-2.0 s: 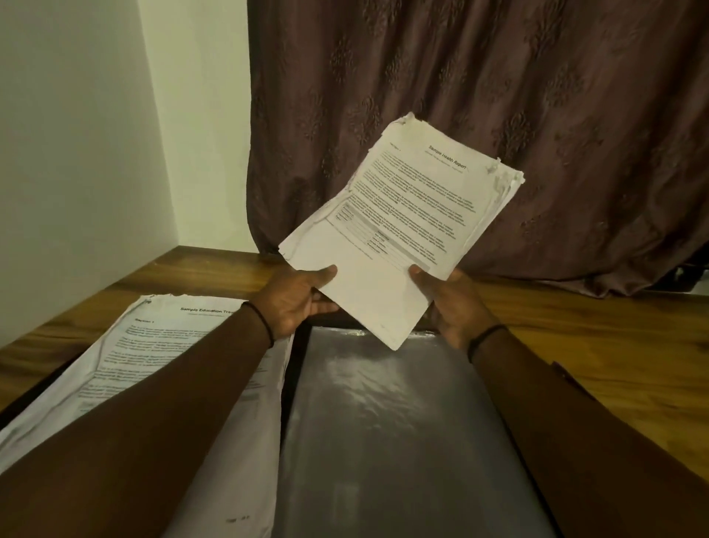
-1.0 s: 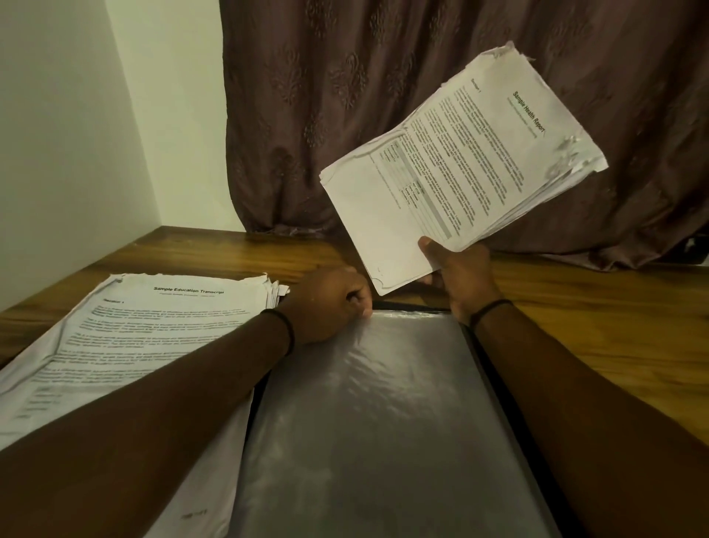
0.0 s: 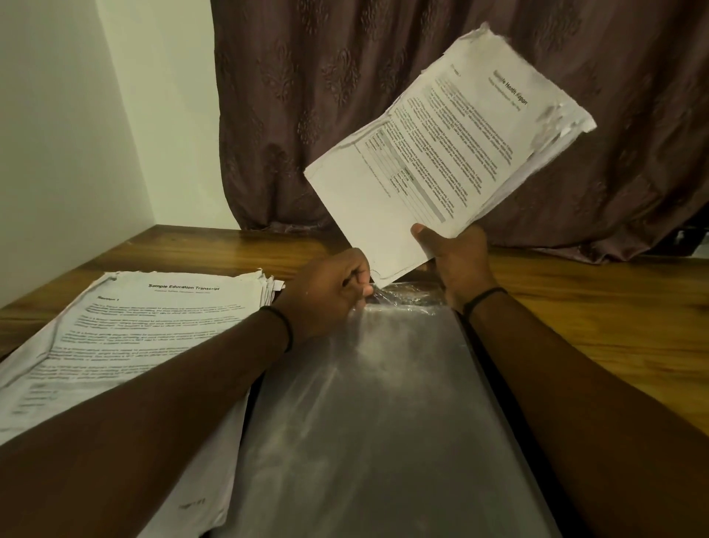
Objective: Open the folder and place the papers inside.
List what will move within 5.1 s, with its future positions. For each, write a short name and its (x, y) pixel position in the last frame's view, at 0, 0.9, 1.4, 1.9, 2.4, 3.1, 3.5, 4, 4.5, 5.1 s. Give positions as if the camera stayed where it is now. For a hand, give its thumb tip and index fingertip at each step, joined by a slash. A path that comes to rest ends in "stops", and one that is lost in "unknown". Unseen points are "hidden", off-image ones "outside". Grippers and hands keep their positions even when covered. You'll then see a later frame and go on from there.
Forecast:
health report paper stack: (443, 159) (372, 200) (393, 225) (378, 248) (393, 283) (389, 273) (384, 313) (379, 327) (381, 328) (377, 318)
left hand: (368, 284)/(362, 289) (383, 277)/(373, 280) (348, 286)/(297, 290) (358, 298)/(335, 298) (372, 295)/(357, 297) (405, 292)/(398, 297) (419, 292)/(415, 295) (417, 288)/(412, 291) (416, 284)/(411, 288) (377, 300)/(361, 304)
right hand: (413, 231)/(424, 214) (401, 248)/(398, 226) (417, 269)/(409, 253) (409, 289)/(395, 273) (415, 274)/(410, 275) (417, 269)/(408, 272) (418, 265)/(417, 269) (411, 267)/(409, 274) (404, 271)/(405, 273) (417, 272)/(413, 274)

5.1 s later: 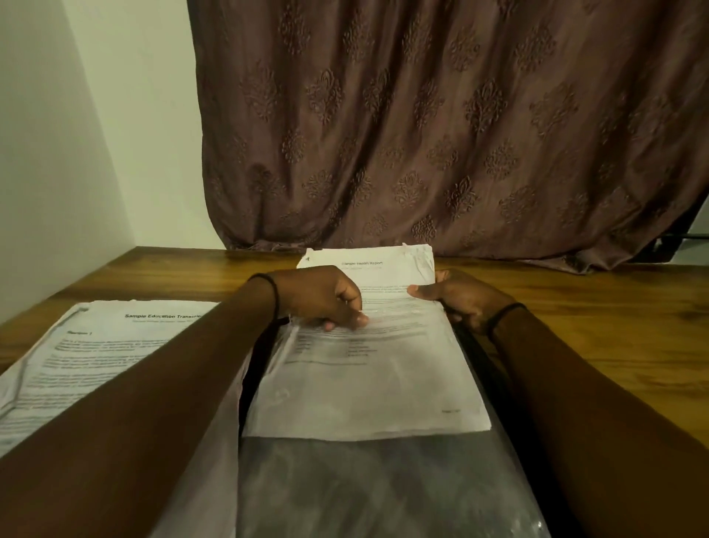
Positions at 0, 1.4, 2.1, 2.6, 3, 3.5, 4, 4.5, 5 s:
health report paper stack: (368, 338) (365, 371) (375, 400) (369, 421) (373, 444) (378, 456) (63, 491) (103, 514) outside
education transcript paper stack: (83, 377) (83, 377) (83, 377) (83, 377) (83, 377) (83, 377) (76, 329) (15, 435) outside
clear plastic folder sleeve: (374, 438) (376, 433) (386, 429) (372, 446) (377, 463) (387, 481) (57, 512) (95, 533) outside
left hand: (368, 323)/(351, 327) (378, 322)/(364, 327) (378, 316)/(368, 317) (382, 322)/(367, 330) (368, 314)/(363, 322) (297, 261)/(281, 271) (61, 323)/(37, 320) (38, 367)/(38, 373) outside
right hand: (407, 290)/(403, 292) (394, 282)/(390, 286) (401, 302)/(403, 308) (411, 318)/(417, 327) (418, 296)/(433, 326) (424, 321)/(423, 336) (77, 283)/(94, 317) (66, 370)/(67, 391) (114, 245)/(109, 267)

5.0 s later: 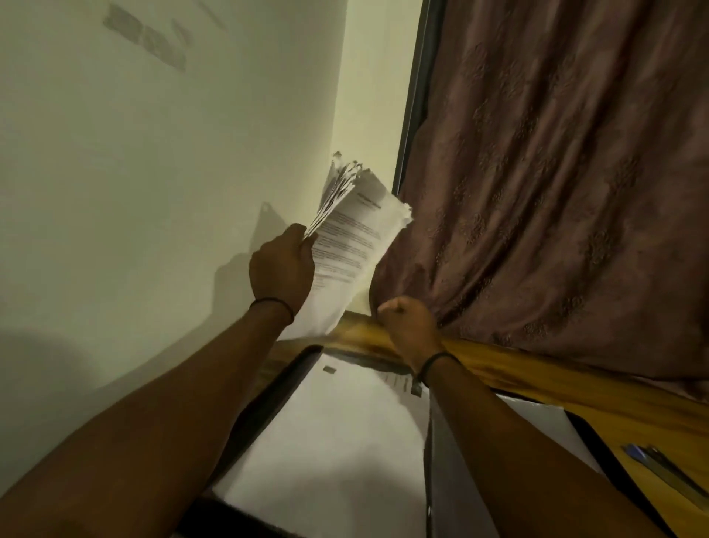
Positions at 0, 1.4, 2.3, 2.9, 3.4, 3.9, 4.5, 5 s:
education transcript paper stack: (343, 244) (374, 387) (452, 297) (529, 317) (531, 311) (542, 311) (547, 308) (527, 310)
clear plastic folder sleeve: (543, 433) (543, 433) (543, 433) (543, 433) (543, 433) (517, 469) (521, 466) (523, 464)
left hand: (308, 231)/(303, 244) (345, 325)/(313, 315) (421, 257)/(423, 258) (494, 311)/(498, 304) (483, 340)/(475, 341) (493, 389)/(499, 394) (504, 379)/(505, 379) (516, 381)/(512, 387)
right hand: (380, 308)/(376, 319) (422, 324)/(431, 332) (497, 304)/(493, 297) (548, 362)/(537, 339) (533, 355)/(534, 342) (540, 353)/(542, 343) (538, 340)/(542, 331) (534, 347)/(534, 338)

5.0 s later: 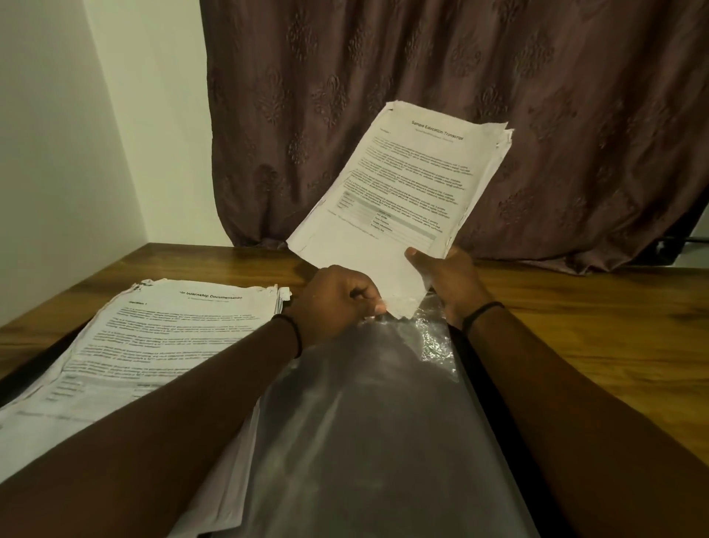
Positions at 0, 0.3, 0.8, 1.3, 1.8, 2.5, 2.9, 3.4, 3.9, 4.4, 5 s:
education transcript paper stack: (401, 205) (429, 195) (462, 171) (408, 205) (385, 241) (380, 253) (373, 266) (364, 271) (349, 287) (369, 344) (364, 345)
clear plastic folder sleeve: (377, 419) (379, 419) (377, 420) (379, 421) (371, 426) (371, 429) (368, 433) (367, 430) (371, 427) (373, 424) (378, 422)
left hand: (383, 303)/(377, 312) (385, 301)/(374, 318) (384, 293)/(381, 302) (380, 290)/(381, 295) (389, 308)/(378, 308) (334, 320)/(311, 319) (375, 326)/(351, 326) (435, 303)/(430, 308) (424, 305)/(421, 307) (420, 304)/(414, 307) (406, 309)/(397, 312)
right hand: (408, 253)/(411, 240) (423, 247)/(427, 236) (436, 231)/(447, 217) (417, 249)/(419, 234) (408, 280)/(404, 261) (412, 295)/(404, 291) (398, 294)/(390, 284) (406, 292)/(406, 297) (408, 274)/(406, 289) (396, 284)/(409, 298) (397, 281)/(402, 293)

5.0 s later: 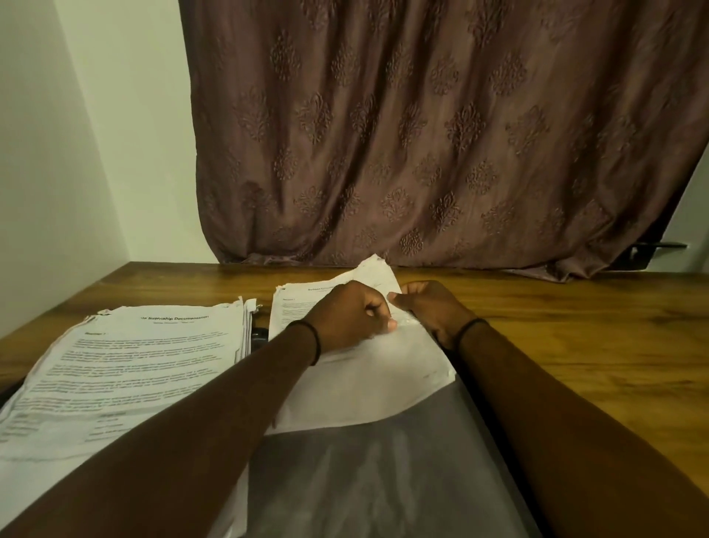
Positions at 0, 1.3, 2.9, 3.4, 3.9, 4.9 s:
education transcript paper stack: (354, 361) (352, 411) (363, 450) (354, 440) (174, 436) (84, 434)
internship documentation paper stack: (122, 390) (122, 390) (122, 390) (182, 400) (149, 396) (273, 217)
clear plastic folder sleeve: (371, 438) (363, 433) (365, 459) (364, 465) (186, 451) (91, 433)
left hand: (395, 324)/(387, 327) (379, 329)/(372, 330) (373, 315)/(371, 327) (145, 309)/(115, 296) (101, 343)/(88, 342) (186, 159)/(214, 152)
right hand: (386, 296)/(391, 306) (397, 320)/(404, 326) (412, 313)/(423, 336) (362, 313)/(355, 321) (62, 310)/(79, 350) (334, 204)/(340, 194)

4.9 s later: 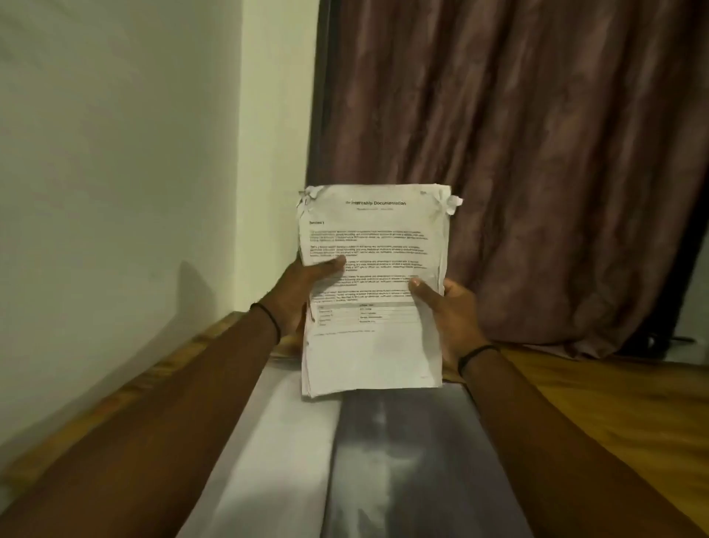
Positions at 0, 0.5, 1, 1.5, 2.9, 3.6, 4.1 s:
internship documentation paper stack: (373, 288) (421, 296) (425, 303) (446, 291) (451, 286) (474, 273) (430, 289)
clear plastic folder sleeve: (410, 466) (410, 466) (410, 462) (413, 457) stops
left hand: (345, 260)/(347, 254) (380, 287)/(377, 288) (412, 380)/(407, 380) (407, 367)/(407, 371) (420, 368)/(416, 374) (432, 366)/(441, 359) (430, 369)/(437, 354)
right hand: (408, 284)/(409, 279) (448, 337)/(443, 324) (434, 341)/(435, 333) (445, 332)/(449, 323) (450, 323)/(453, 315) (458, 313)/(465, 306) (439, 325)/(440, 315)

